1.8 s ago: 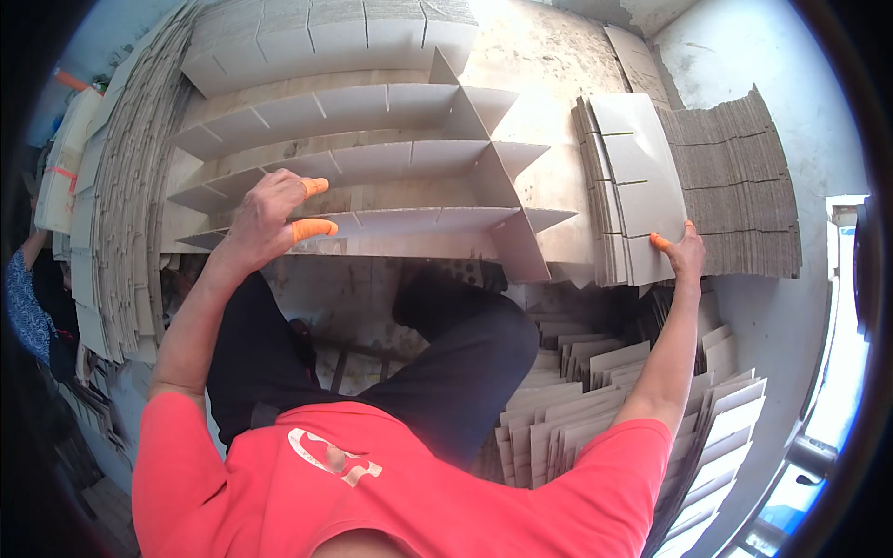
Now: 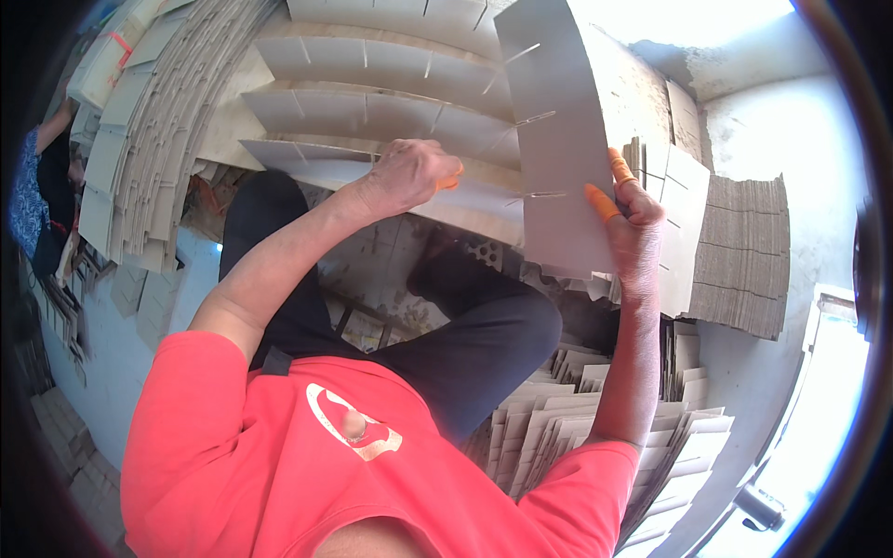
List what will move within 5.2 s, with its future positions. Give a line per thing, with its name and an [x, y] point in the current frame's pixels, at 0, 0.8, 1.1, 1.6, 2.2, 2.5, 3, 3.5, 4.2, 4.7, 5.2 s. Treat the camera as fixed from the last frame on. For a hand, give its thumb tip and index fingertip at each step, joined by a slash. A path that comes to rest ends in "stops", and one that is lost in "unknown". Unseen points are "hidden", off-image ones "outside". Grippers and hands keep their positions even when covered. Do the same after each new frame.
cardboard divider grid: [405, 126] [404, 118] [408, 122] [419, 126] [452, 136] [462, 136] [462, 136] [403, 122] [398, 116] [414, 115] [461, 130]
short slotted cardboard strip: [558, 139] [526, 134] [522, 140] [518, 137] [516, 150] stops
short slotted cardboard strip: [679, 230] [679, 230] [679, 230] [679, 230] [679, 230] [677, 228] [720, 235] [532, 139] [450, 126] stops
left hand: [451, 182]/[449, 172] [454, 178]/[451, 171] [453, 182]/[450, 170] [454, 70]/[479, 65] [462, 76]/[480, 50] [414, 103]/[434, 62] [399, 156]/[413, 109] [414, 187]/[420, 175] [421, 180]/[425, 174] [424, 175]/[430, 167] [421, 192]/[430, 149]
right hand: [595, 193]/[612, 152] [552, 185]/[559, 152] [539, 198]/[547, 162] [538, 209]/[549, 168] [609, 205]/[635, 191] [655, 264]/[699, 268] [711, 267]/[726, 269] [567, 181]/[597, 130] [476, 163]/[491, 117] [462, 197]/[468, 170] [656, 241]/[695, 248]

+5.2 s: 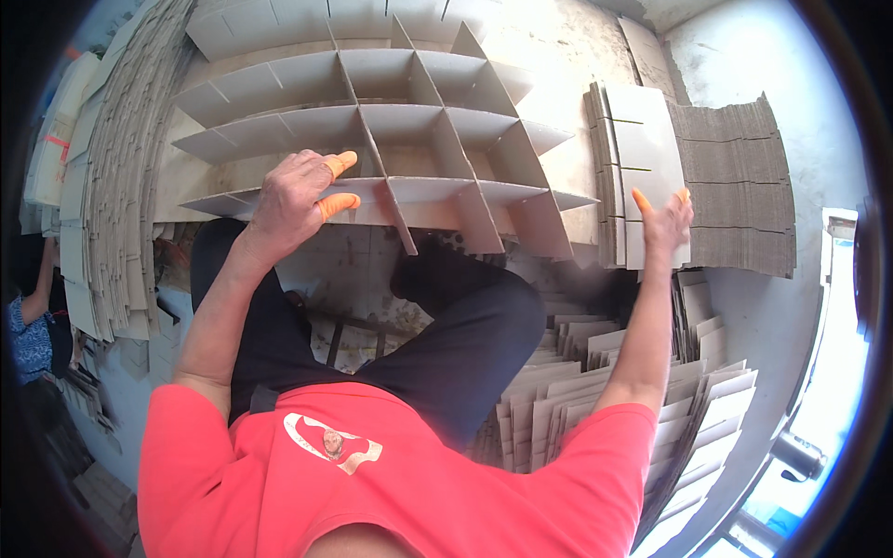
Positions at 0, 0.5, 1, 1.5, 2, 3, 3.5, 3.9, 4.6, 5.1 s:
cardboard divider grid: [384, 128] [384, 128] [384, 128] [307, 122] [296, 123] [340, 120] [377, 126] stops
short slotted cardboard strip: [647, 170] [631, 169] [676, 162] [286, 136] [259, 134] [287, 133] [296, 144] stops
short slotted cardboard strip: hidden hidden [622, 174] [622, 174] [622, 174] [622, 174] [622, 174] [631, 174] [628, 166] [689, 132]
left hand: [351, 206]/[348, 159] [344, 198]/[342, 160] [320, 195]/[312, 154] [288, 190]/[285, 175] [291, 183]/[290, 177] [295, 181]/[296, 171] [296, 200]/[292, 145] [294, 194]/[292, 140] [279, 188]/[268, 138] [245, 193]/[227, 148]
right hand: [637, 189]/[682, 188] [623, 215]/[657, 215] [680, 191]/[694, 219] [420, 140]/[430, 63] [347, 129]/[344, 67] [320, 161]/[319, 153] [613, 174]/[664, 169] [615, 219]/[648, 216] [642, 194]/[656, 208] [702, 162]/[700, 176]

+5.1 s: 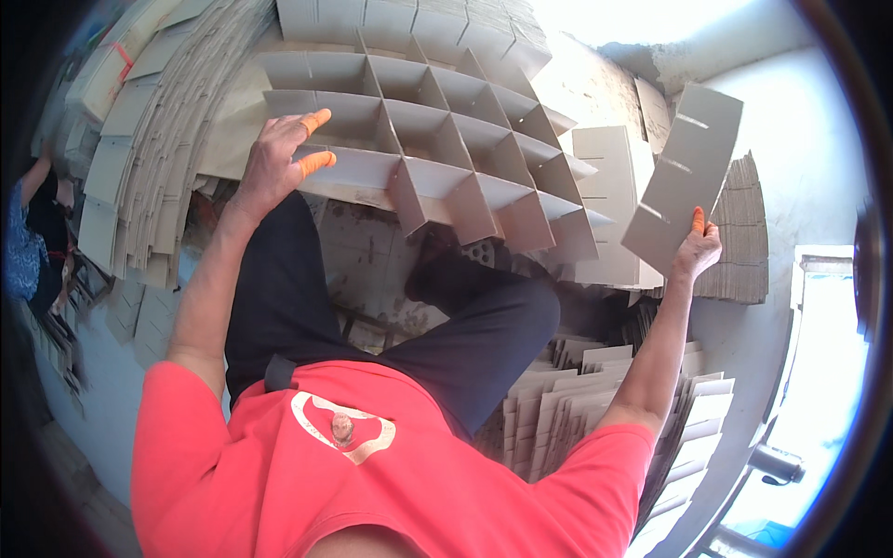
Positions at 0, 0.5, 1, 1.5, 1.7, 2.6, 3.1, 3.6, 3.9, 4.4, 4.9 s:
cardboard divider grid: [453, 137] [363, 112] [331, 109] [331, 106] [405, 112] [386, 129] [245, 47] [176, 70] hidden hidden hidden
short slotted cardboard strip: [687, 179] [386, 89] [338, 101] [330, 104] [321, 110] hidden hidden hidden hidden hidden hidden
left hand: [329, 159]/[326, 115] [312, 158]/[311, 138] [300, 152]/[305, 152] [306, 147]/[317, 147] [311, 145]/[319, 147] [370, 119]/[394, 74] [241, 63]/[260, 25] [237, 94]/[226, 59] [397, 174]/[389, 134] [400, 185]/[394, 141] [395, 176]/[389, 133]
right hand: [693, 206]/[691, 218] [432, 106]/[463, 47] [372, 89]/[382, 36] [349, 99]/[347, 58] [337, 128]/[340, 103] [451, 170]/[470, 144] [570, 141]/[585, 114] [560, 118]/[565, 117] [535, 42]/[546, 43] [584, 32]/[592, 40] [644, 212]/[660, 217]

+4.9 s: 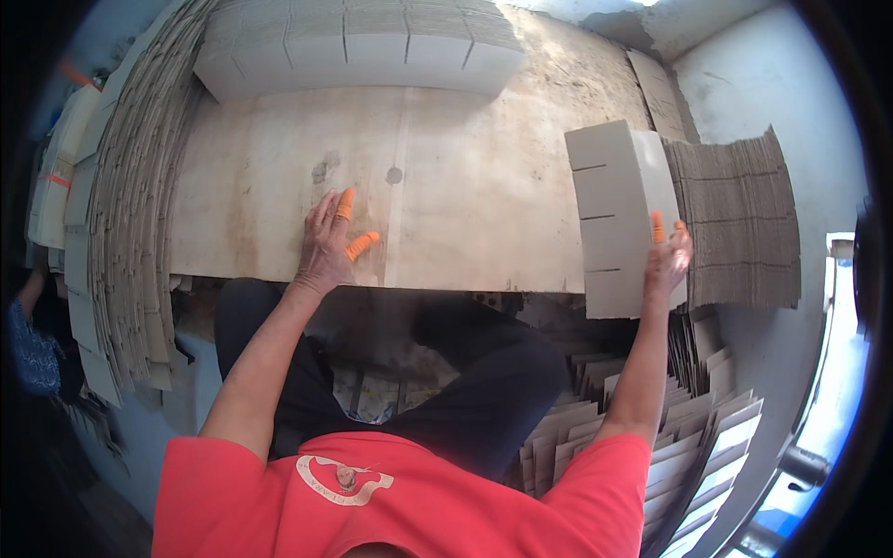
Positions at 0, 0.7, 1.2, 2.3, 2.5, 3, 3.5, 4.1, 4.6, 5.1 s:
short slotted cardboard strip: [611, 216] [629, 210] [591, 144] [548, 70] [546, 76] [549, 72] [535, 49] [520, 76] [524, 77] [509, 78]
long slotted cardboard strip: [356, 63] [356, 63] [356, 63] [351, 91] [350, 112] [393, 152] [409, 182] [406, 189] [400, 193] [399, 204]
long slotted cardboard strip: hidden hidden hidden [346, 54] [346, 54] [346, 54] [345, 55] [352, 77] [398, 113] [397, 118]
left hand: [367, 235]/[347, 190] [368, 232]/[349, 190] [396, 113]/[382, 78] [433, 92]/[443, 90] [449, 114]/[463, 108] [464, 102]/[453, 68] [420, 43]/[422, 38] [455, 74]/[457, 72] [438, 55]/[424, 22] [419, 34]/[418, 28]
right hand: [660, 220]/[679, 222] [660, 225]/[655, 234] [609, 170]/[622, 160] [556, 143]/[593, 105] [547, 145]/[583, 103] [534, 160]/[568, 116] [526, 155]/[556, 118] [517, 147]/[531, 125] [517, 172]/[552, 122] [520, 181]/[538, 129]

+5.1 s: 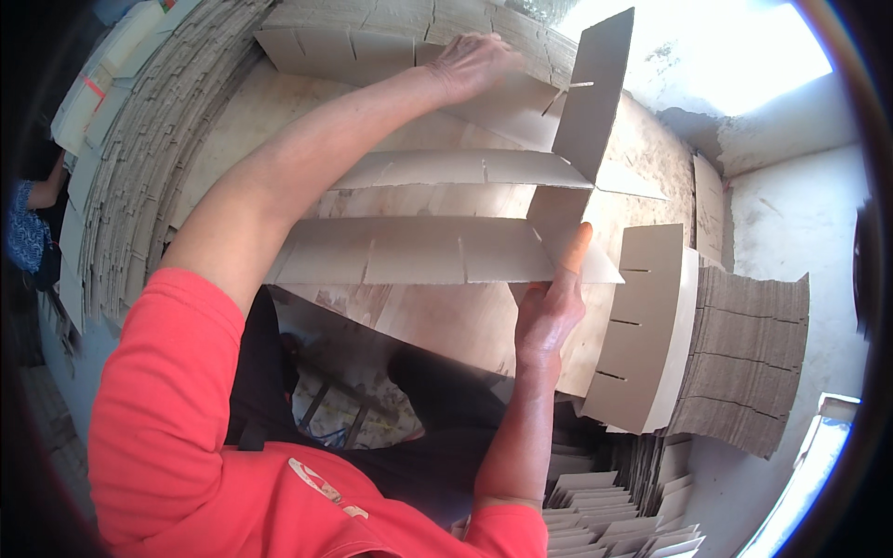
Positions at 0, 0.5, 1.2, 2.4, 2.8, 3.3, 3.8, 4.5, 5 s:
short slotted cardboard strip: [579, 160] [581, 166] [577, 177] [546, 268] [548, 282] [560, 270] [553, 279] [545, 300] [545, 300]
long slotted cardboard strip: [419, 251] [418, 268] [419, 281] [383, 311] [375, 314] [384, 307] [390, 313] [407, 310] [372, 286]
long slotted cardboard strip: [446, 167] [445, 181] [442, 192] [387, 245] [388, 245] [399, 224] [404, 213] [385, 198] [385, 198]
long slotted cardboard strip: [419, 67] [414, 69] [426, 84] [402, 145] [403, 151] [405, 161] [408, 139] [410, 132] [410, 132]
short slotted cardboard strip: [639, 326] [639, 326] [639, 326] [639, 326] [639, 326] [639, 326] [639, 326] [640, 323] [699, 300]
left hand: [499, 75]/[500, 68] [499, 80]/[502, 73] [498, 88]/[505, 82] [482, 156]/[482, 146] [493, 163]/[489, 156] [501, 181]/[513, 168] [474, 164]/[479, 155] [426, 228]/[445, 215] [415, 332]/[426, 282]
right hand: [549, 270]/[589, 226] [543, 287]/[592, 232] [554, 299]/[595, 240] [548, 354]/[568, 299] [546, 354]/[570, 302] [564, 354]/[584, 298] [562, 358]/[580, 304] [667, 361]/[681, 367] [682, 378]/[735, 353]

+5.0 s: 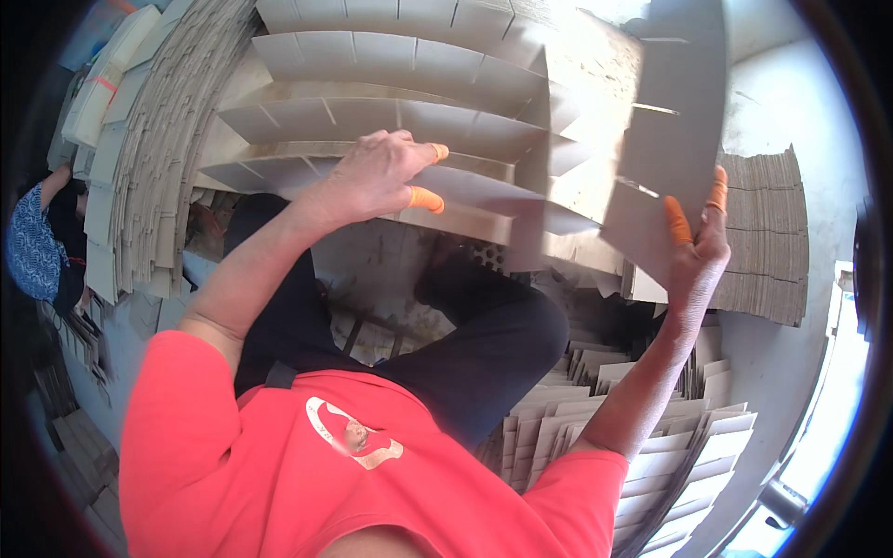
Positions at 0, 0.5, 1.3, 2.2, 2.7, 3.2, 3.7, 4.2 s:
long slotted cardboard strip: [391, 184] [380, 177] [366, 174] [372, 173] [381, 174] [432, 203] stops
short slotted cardboard strip: [673, 133] [607, 112] [521, 128] [513, 140] [518, 144] [504, 158] stops
left hand: [436, 202]/[437, 159] [482, 202]/[483, 181] [440, 188]/[434, 179] [453, 187]/[455, 174] [468, 192]/[468, 176] [436, 170]/[434, 145] [417, 175]/[415, 151] [409, 170]/[405, 148]
right hand: [681, 201]/[718, 166] [630, 179]/[673, 128] [547, 177]/[567, 116] [531, 187]/[540, 130] [536, 160]/[535, 154] [652, 211]/[670, 195] [633, 258]/[667, 252] [652, 258]/[680, 262]

